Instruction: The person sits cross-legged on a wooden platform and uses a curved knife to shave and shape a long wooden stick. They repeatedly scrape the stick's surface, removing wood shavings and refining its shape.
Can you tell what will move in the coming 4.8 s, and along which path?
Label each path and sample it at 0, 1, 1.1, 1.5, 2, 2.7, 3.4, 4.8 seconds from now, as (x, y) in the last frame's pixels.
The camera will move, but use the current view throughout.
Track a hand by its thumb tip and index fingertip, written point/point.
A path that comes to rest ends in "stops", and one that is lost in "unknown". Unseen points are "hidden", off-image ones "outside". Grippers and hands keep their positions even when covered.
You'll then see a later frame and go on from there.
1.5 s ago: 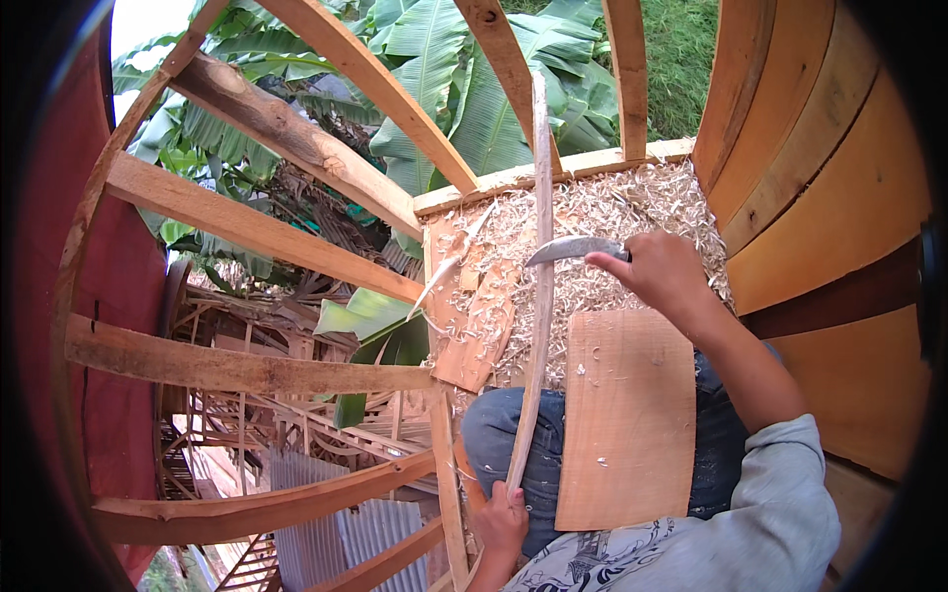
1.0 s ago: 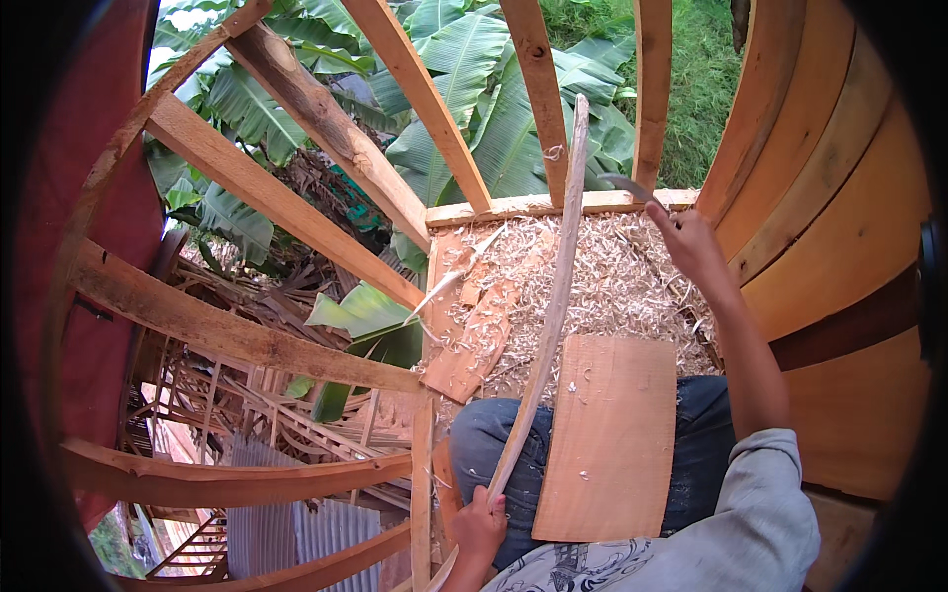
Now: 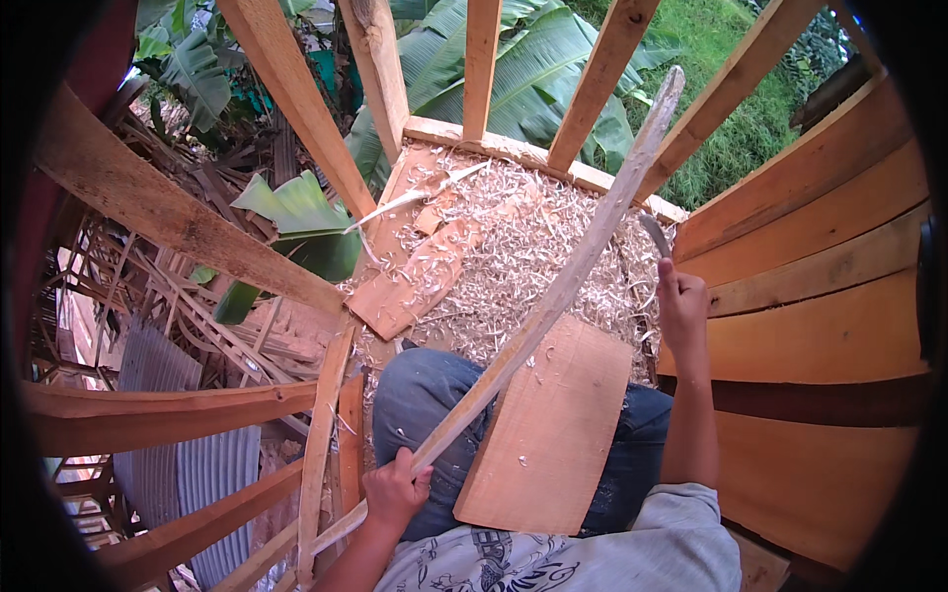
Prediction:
long wooden stick: (518, 348) (502, 298) (490, 288) (487, 290) (482, 303) (429, 275) (415, 316) (510, 346)
curved knife: (658, 240) (513, 312) (510, 293) (601, 237) (630, 172) (627, 280) (620, 291) (608, 302)
left hand: (433, 464)/(411, 465) (395, 456)/(397, 472) (394, 454)/(396, 472) (397, 456)/(395, 473) (401, 458)/(397, 470) (386, 442)/(381, 463) (382, 424)/(380, 455) (405, 463)/(385, 465)
right hand: (659, 260)/(665, 302) (521, 329)/(562, 333) (522, 299)/(561, 310) (607, 251)/(615, 293) (623, 199)/(626, 250) (620, 299)/(620, 313) (607, 318)/(616, 328) (609, 322)/(614, 334)

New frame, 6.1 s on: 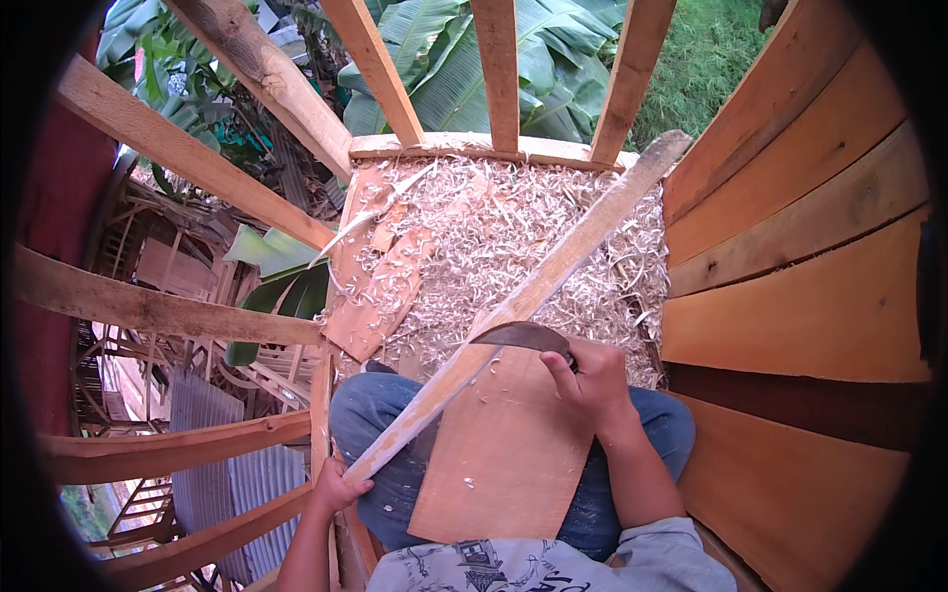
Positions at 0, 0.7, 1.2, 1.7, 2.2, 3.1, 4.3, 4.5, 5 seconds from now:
long wooden stick: (481, 343) (473, 327) (475, 331) (481, 343) (475, 347) (461, 338) (445, 336) (449, 326) (447, 315)
curved knife: (532, 336) (669, 262) (619, 277) (598, 277) (537, 305) (512, 327) (508, 313) (539, 286) (493, 330)
right hand: (553, 344)/(568, 348) (652, 295)/(647, 327) (603, 308)/(611, 330) (599, 307)/(613, 336) (550, 325)/(583, 346) (526, 347)/(557, 360) (527, 334)/(558, 350) (547, 313)/(571, 334) (532, 326)/(557, 346)

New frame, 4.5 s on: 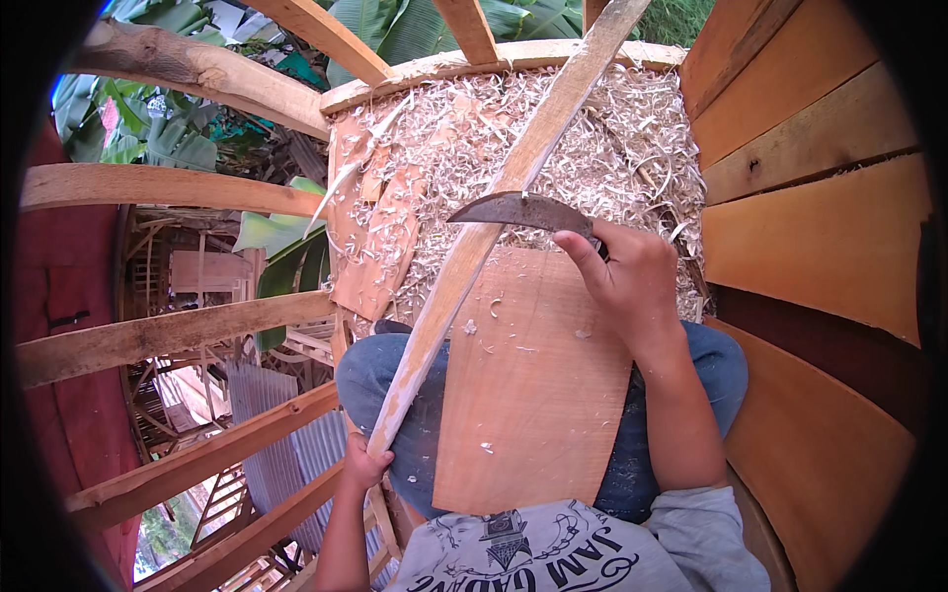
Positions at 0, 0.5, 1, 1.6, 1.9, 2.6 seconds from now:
long wooden stick: (462, 266) (458, 256) (456, 251) (463, 251) (449, 257) (380, 404)
curved knife: (535, 212) (484, 277) (560, 186) (648, 127) (591, 165) (601, 179)
left hand: (389, 454)/(382, 458) (388, 451)/(380, 459) (385, 450)/(379, 454) (395, 445)/(387, 447) (406, 443)/(392, 445) (401, 494)/(349, 459)
right hand: (548, 246)/(587, 267) (529, 267)/(571, 284) (573, 227)/(598, 256) (649, 168)/(643, 224) (588, 201)/(610, 230) (596, 226)/(616, 243)

